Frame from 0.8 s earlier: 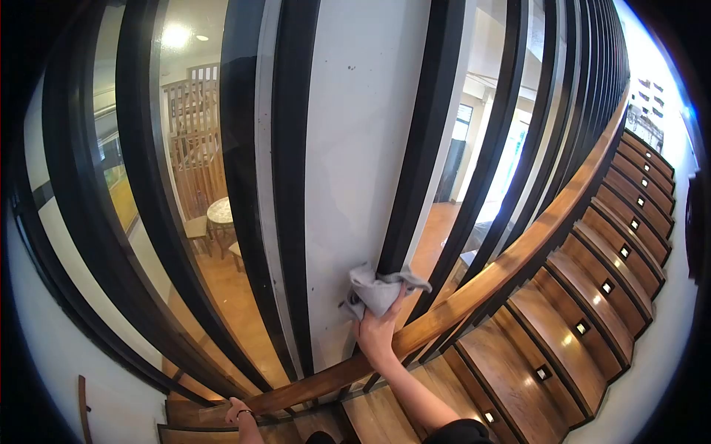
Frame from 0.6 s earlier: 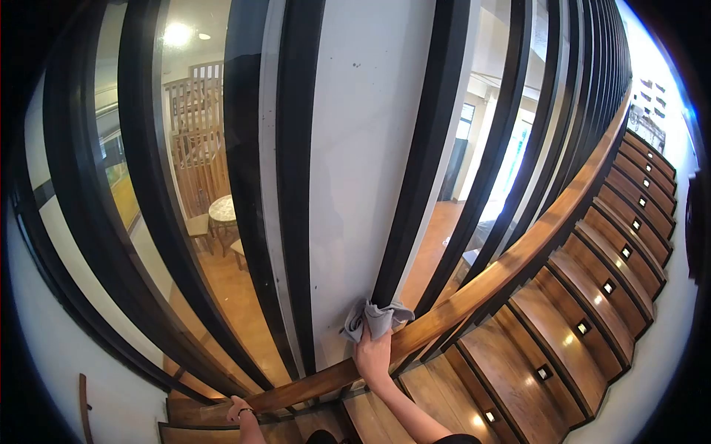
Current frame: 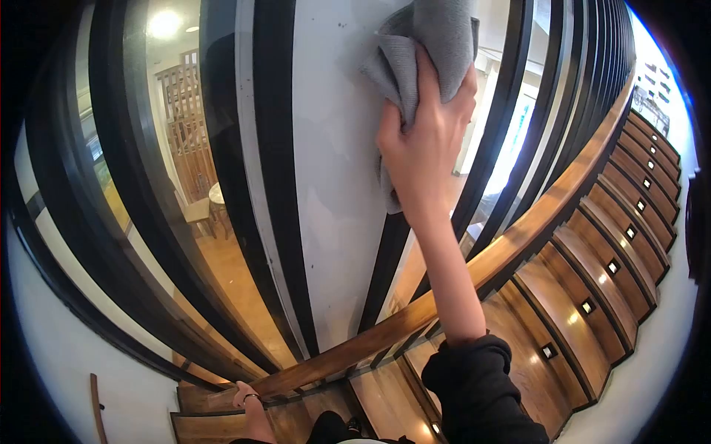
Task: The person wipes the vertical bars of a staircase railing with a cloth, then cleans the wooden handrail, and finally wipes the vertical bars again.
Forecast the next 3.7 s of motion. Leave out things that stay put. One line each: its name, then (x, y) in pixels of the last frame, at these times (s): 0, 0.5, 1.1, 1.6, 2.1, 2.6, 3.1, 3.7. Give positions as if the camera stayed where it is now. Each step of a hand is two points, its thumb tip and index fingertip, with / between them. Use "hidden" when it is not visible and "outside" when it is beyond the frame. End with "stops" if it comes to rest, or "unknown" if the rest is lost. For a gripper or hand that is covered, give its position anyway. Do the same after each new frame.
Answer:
gray cleaning cloth: (424, 64) (383, 275) (433, 296) (514, 230) (403, 319) (516, 231) (522, 237) (517, 226)
right hand: (399, 118)/(419, 56) (364, 302)/(367, 275) (435, 312)/(447, 301) (489, 251)/(502, 232) (359, 341)/(375, 327) (498, 243)/(508, 233) (494, 243)/(510, 230) (506, 234)/(515, 223)

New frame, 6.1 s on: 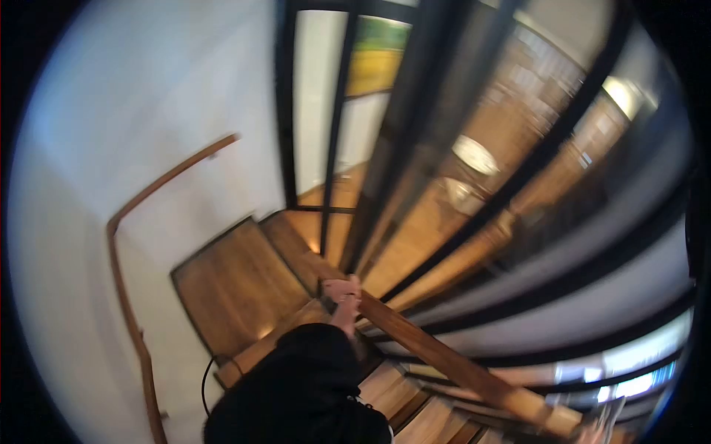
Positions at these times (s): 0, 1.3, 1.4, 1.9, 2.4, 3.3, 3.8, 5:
gray cleaning cloth: hidden (575, 423) (575, 422) (575, 422) (575, 422) (530, 408) stops

